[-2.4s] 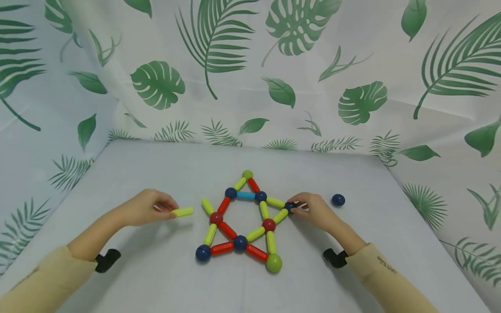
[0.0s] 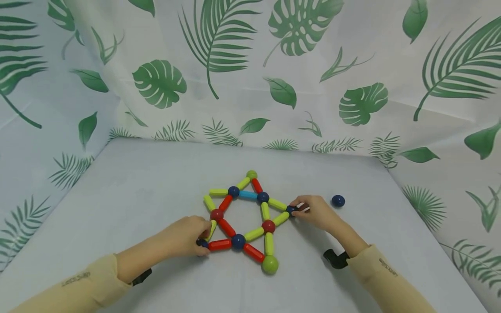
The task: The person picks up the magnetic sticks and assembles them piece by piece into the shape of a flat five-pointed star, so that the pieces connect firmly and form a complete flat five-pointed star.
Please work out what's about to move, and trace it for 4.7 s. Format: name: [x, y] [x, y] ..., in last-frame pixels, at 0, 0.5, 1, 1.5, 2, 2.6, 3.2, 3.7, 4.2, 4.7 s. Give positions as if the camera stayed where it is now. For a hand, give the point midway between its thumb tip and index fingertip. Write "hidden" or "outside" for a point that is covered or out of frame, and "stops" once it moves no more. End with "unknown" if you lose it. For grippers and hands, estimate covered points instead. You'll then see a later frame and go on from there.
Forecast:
yellow-green magnetic stick: [218, 192] [234, 182] [248, 180] [252, 181] stops
dark blue magnetic ball: [338, 201] [338, 201] [338, 201] [338, 201] [338, 201] [338, 201] [331, 194] [293, 176] [257, 168] [246, 170]
left hand: [217, 247] [208, 217] [210, 194] [213, 191] stops
right hand: [300, 211] [300, 232] [289, 249] [285, 256] [292, 243] [343, 195] [336, 192] [298, 175] [263, 167] [253, 169]

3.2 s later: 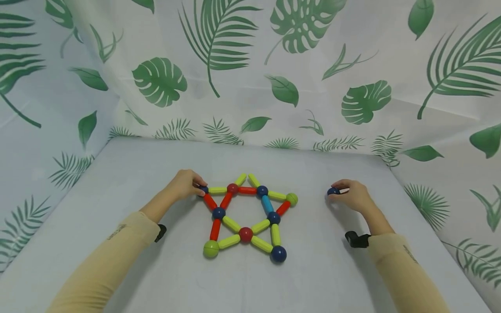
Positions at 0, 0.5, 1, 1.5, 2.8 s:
dark blue magnetic ball: [333, 193] [295, 175] [258, 167] [247, 169] [248, 171]
right hand: [338, 191] [299, 174] [264, 166] [254, 169] [282, 185]

